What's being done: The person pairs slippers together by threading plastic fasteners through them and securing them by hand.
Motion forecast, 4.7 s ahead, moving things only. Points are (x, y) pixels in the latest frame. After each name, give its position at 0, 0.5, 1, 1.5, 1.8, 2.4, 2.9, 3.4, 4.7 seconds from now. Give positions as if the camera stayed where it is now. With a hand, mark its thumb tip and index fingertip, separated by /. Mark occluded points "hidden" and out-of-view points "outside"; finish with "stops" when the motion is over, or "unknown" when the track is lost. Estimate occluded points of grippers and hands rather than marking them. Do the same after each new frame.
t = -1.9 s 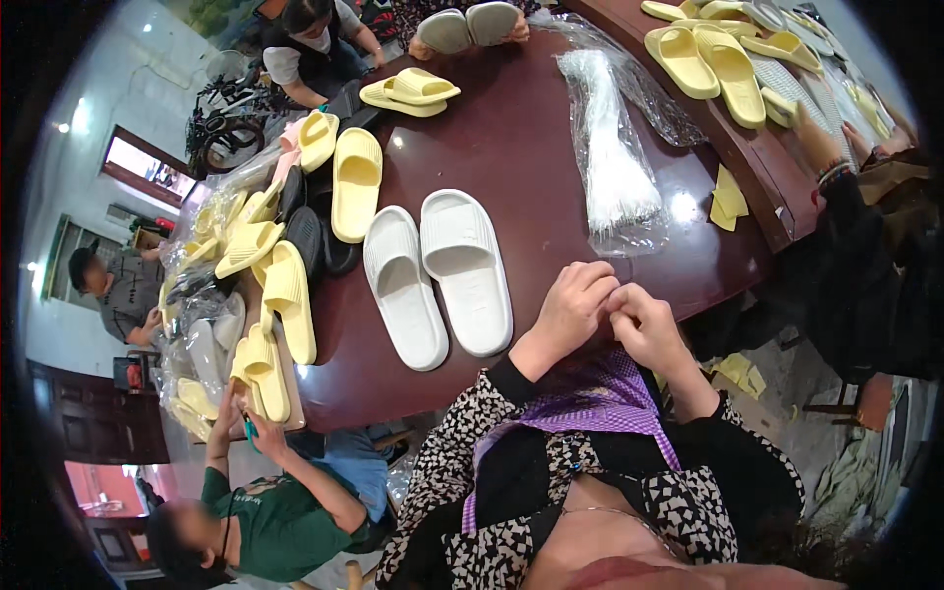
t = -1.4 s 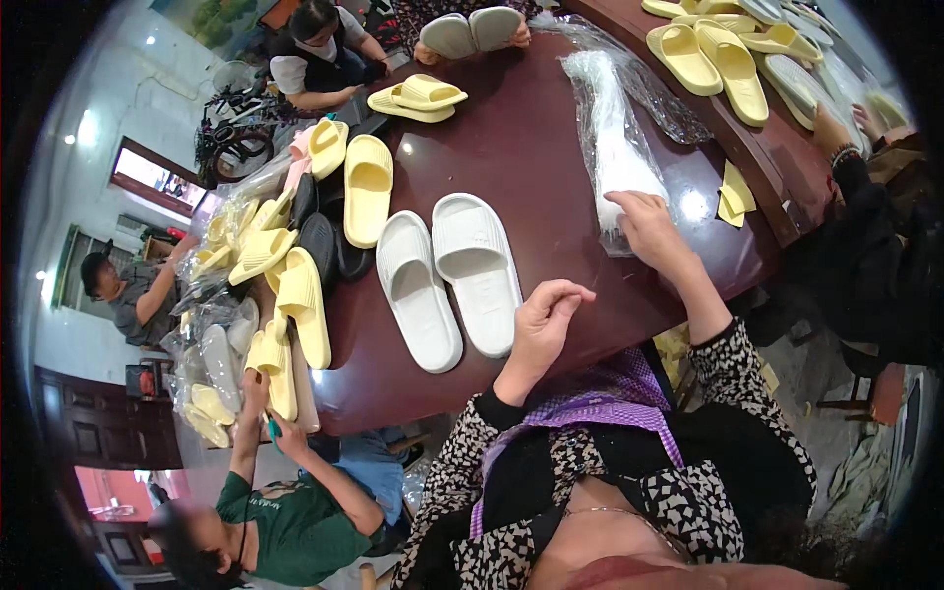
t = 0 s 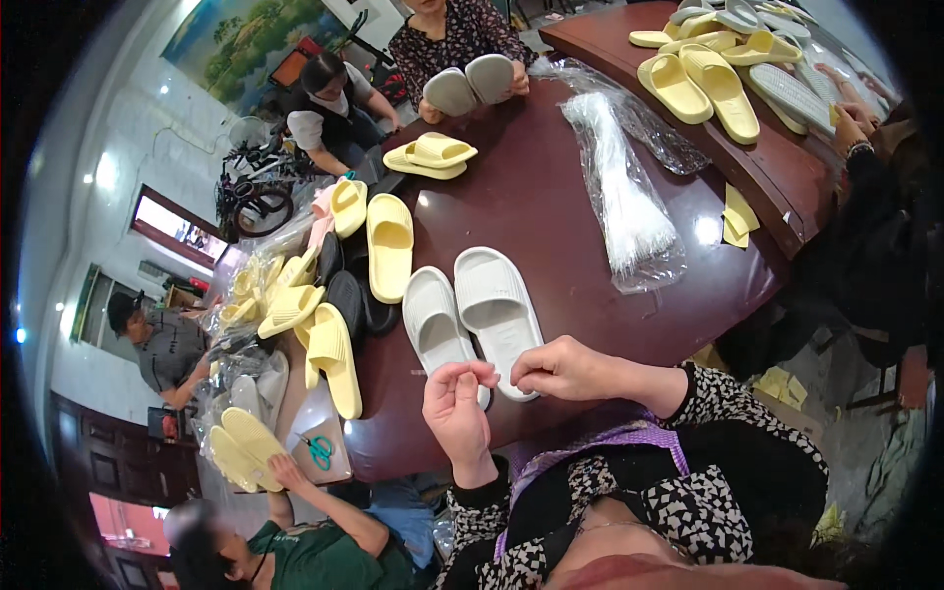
light gray slipper: (438, 332) (438, 332) (438, 332) (438, 332) (438, 332) (434, 345) (440, 339) (453, 342) (452, 347)
thin plastic fastener: (501, 378) (542, 359) (571, 321) (559, 376) (557, 382) (496, 326) (484, 329) hidden (511, 319)
left hand: (468, 373)/(463, 362) (534, 380)/(540, 370) (498, 395)/(493, 391) (502, 416)/(500, 413) (504, 414)/(501, 412) (474, 361)/(471, 359) (462, 337)/(462, 337) (473, 334)/(472, 333) (474, 334)/(473, 333)
right hand: (525, 384)/(515, 381) (533, 336)/(525, 335) (579, 285)/(570, 285) (557, 336)/(555, 337) (559, 341)/(557, 335) (522, 310)/(522, 303) (518, 321)/(508, 312) (526, 328)/(507, 310) (544, 317)/(533, 302)

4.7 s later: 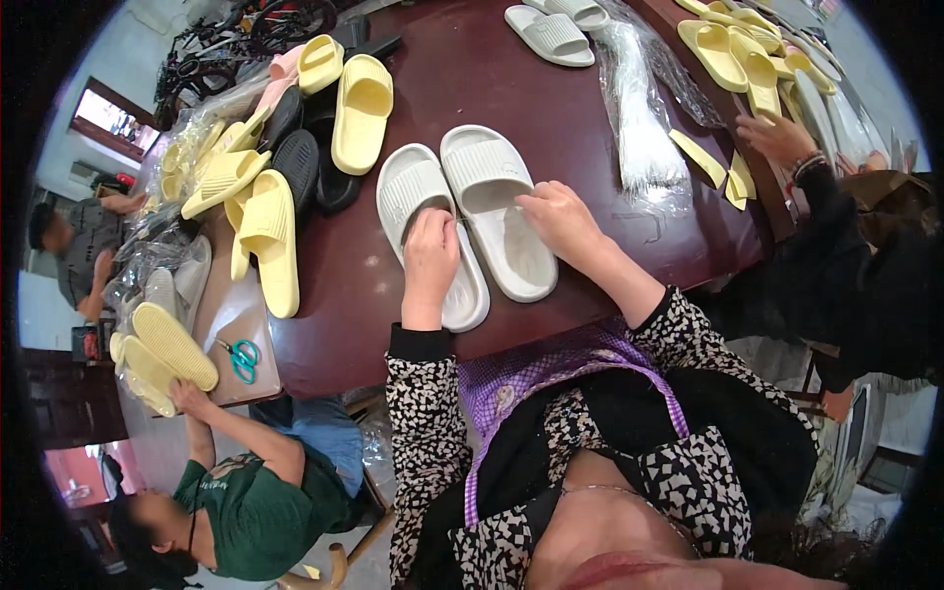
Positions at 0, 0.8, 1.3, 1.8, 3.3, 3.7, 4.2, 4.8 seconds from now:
light gray slipper: (428, 232) (426, 237) (429, 236) (432, 240) (469, 241) stops
light gray slipper: (499, 211) (544, 248) stops
thin plastic fastener: (494, 211) (507, 176) (477, 112) (399, 157) (427, 130) (457, 158) (472, 147) (471, 157)
left hand: (448, 221)/(448, 219) (448, 221)/(446, 219) (448, 220)/(445, 215) (452, 219)/(451, 213) (442, 224)/(437, 208) (448, 179)/(447, 160) (471, 164)/(473, 162) (458, 165)/(462, 166)
right hand: (531, 216)/(522, 197) (521, 170)/(514, 163) (487, 124)/(491, 123) (412, 158)/(411, 156) (432, 135)/(431, 136) (463, 147)/(460, 150) (488, 144)/(483, 146) (501, 154)/(494, 153)

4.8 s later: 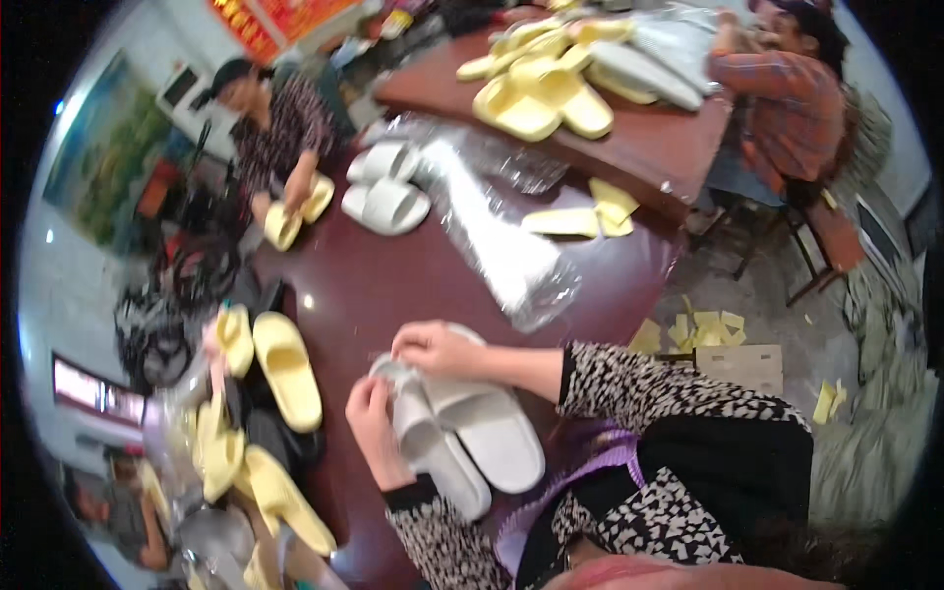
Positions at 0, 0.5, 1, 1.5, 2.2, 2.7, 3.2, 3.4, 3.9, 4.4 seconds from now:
left hand: (382, 379)/(386, 377) (382, 382)/(383, 379) (380, 385)/(379, 382) (384, 372)/(385, 369) (392, 370)/(390, 369) (389, 376)/(386, 375) (371, 381)/(366, 376) (383, 372)/(382, 371) (375, 388)/(368, 380) (374, 383)/(378, 377)
right hand: (404, 354)/(400, 355) (401, 362)/(397, 361) (403, 364)/(399, 361) (408, 355)/(404, 353) (416, 366)/(412, 364) (415, 368)/(410, 366) (397, 387)/(405, 379) (394, 386)/(400, 379) (393, 386)/(397, 380) (407, 371)/(404, 370)

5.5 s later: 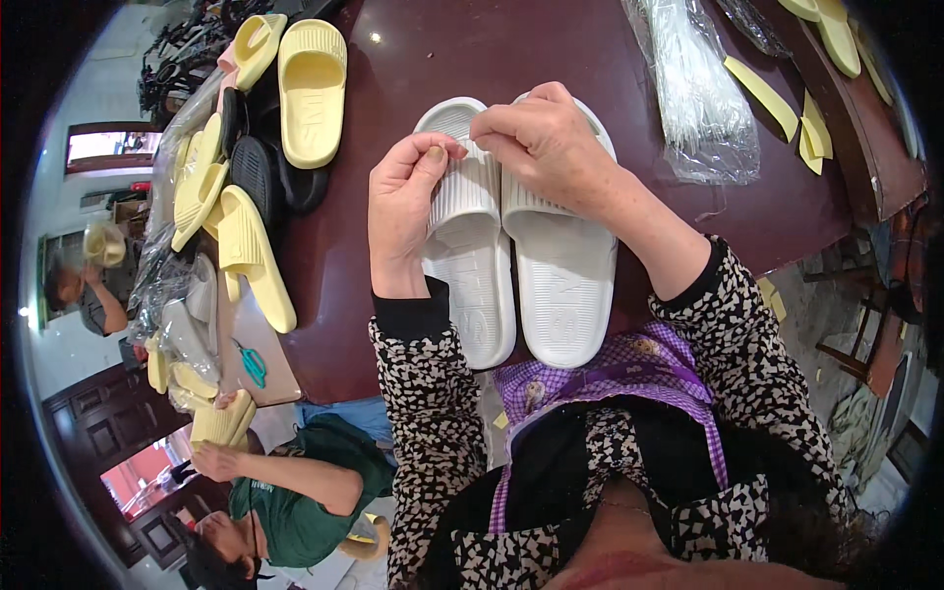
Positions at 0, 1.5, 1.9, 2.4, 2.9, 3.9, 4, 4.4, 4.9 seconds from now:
light gray slipper: (468, 236) (468, 236) (468, 236) (468, 236) (468, 236) (468, 236) (468, 236) (468, 236) (482, 186)
light gray slipper: (562, 239) (562, 239) (562, 239) (562, 239) (562, 239) (562, 239) (562, 239) (562, 239) (565, 146)
thin plastic fastener: (466, 142) (461, 143) (457, 150) (453, 159) (462, 136) (481, 94) (481, 77) hidden hidden
left hand: (440, 145)/(454, 141) (439, 149)/(443, 139) (441, 153)/(442, 150) (435, 156)/(435, 152) (446, 150)/(451, 146) (416, 142)/(419, 127) (408, 147)/(412, 135) (414, 149)/(420, 142) (431, 155)/(438, 148)
right hand: (490, 139)/(484, 139) (485, 146)/(484, 146) (481, 157)/(485, 155) (468, 160)/(490, 166) (482, 150)/(490, 154) (517, 97)/(509, 90) (516, 84)/(509, 74) (555, 182)/(546, 162) (527, 141)/(553, 126)

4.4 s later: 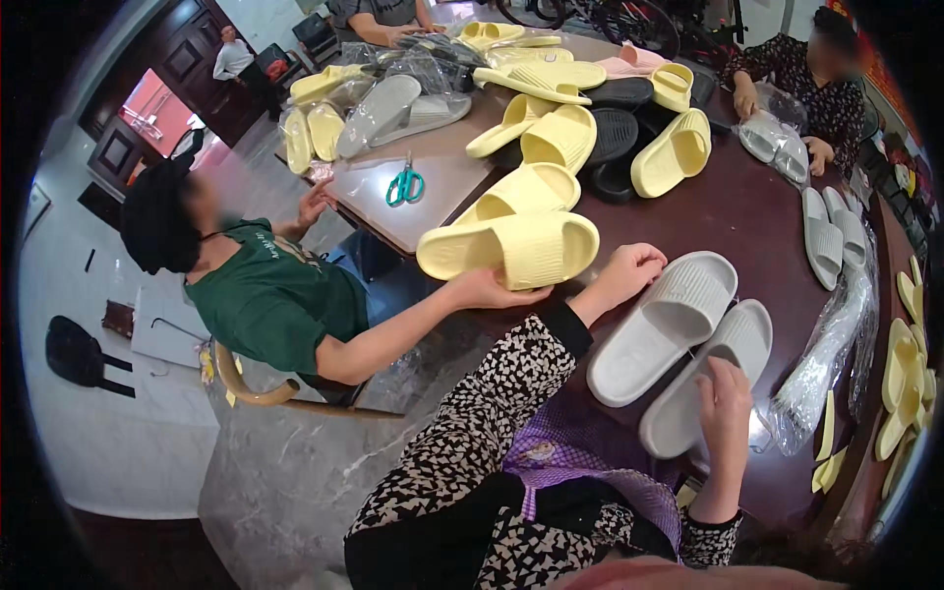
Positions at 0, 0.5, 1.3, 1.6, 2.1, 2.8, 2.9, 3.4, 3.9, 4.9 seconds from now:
light gray slipper: (664, 327) (677, 331) (917, 383) hidden hidden hidden hidden hidden hidden hidden
light gray slipper: (704, 379) (727, 366) hidden hidden hidden hidden hidden hidden hidden hidden
yellow slipper: (509, 206) (509, 206) (509, 206) (509, 206) (509, 206) (509, 206) (509, 206) (509, 206) (509, 206) (563, 247)
yellow slipper: (509, 249) (509, 249) (509, 249) (509, 249) (509, 249) (509, 249) (509, 249) (509, 249) (509, 249) (578, 304)
left hand: (661, 264)/(666, 264) (670, 282)/(673, 281) (775, 256)/(792, 185) unknown
right hand: (707, 375)/(714, 361) (712, 339)/(728, 347) unknown

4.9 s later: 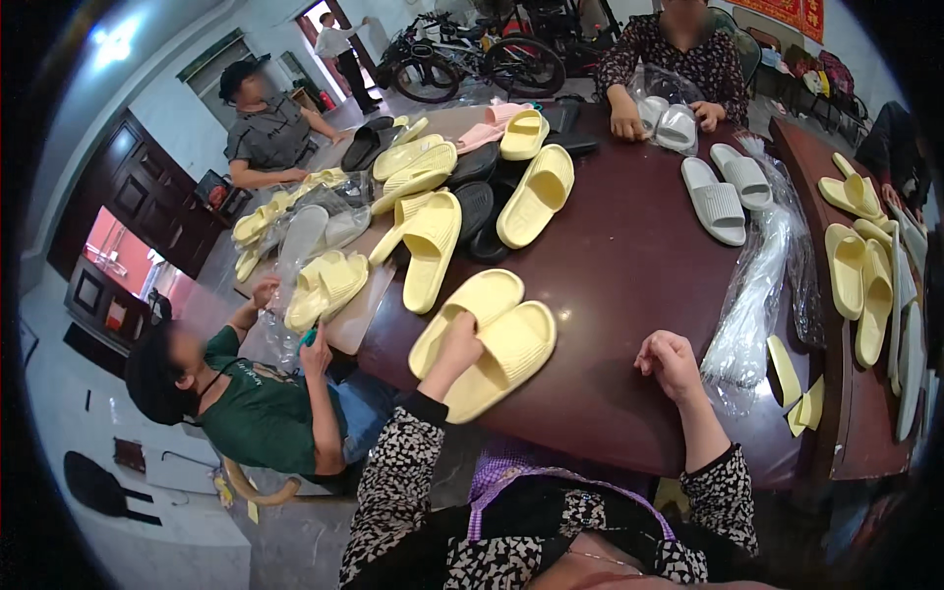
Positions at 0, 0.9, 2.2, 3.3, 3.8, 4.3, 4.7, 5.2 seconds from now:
yellow slipper: (465, 319) (578, 325) (567, 331) stops
yellow slipper: (496, 361) (616, 351) (626, 346) stops
thin plastic fastener: hidden hidden hidden hidden (701, 379) (690, 369) (683, 367) (690, 371)
left hand: (474, 334)/(475, 325) (587, 355)/(582, 328) (685, 415)/(698, 404) (685, 404)/(696, 398) (691, 384)/(694, 378) (687, 369)/(687, 365) (674, 358)/(673, 358) (674, 370)/(673, 367)
right hand: (652, 338)/(644, 354) (778, 388)/(774, 382) (705, 423)/(710, 415) (695, 414)/(699, 404) (709, 379)/(712, 370) (697, 373)/(700, 370) (693, 376)/(695, 373) (707, 373)/(708, 370)

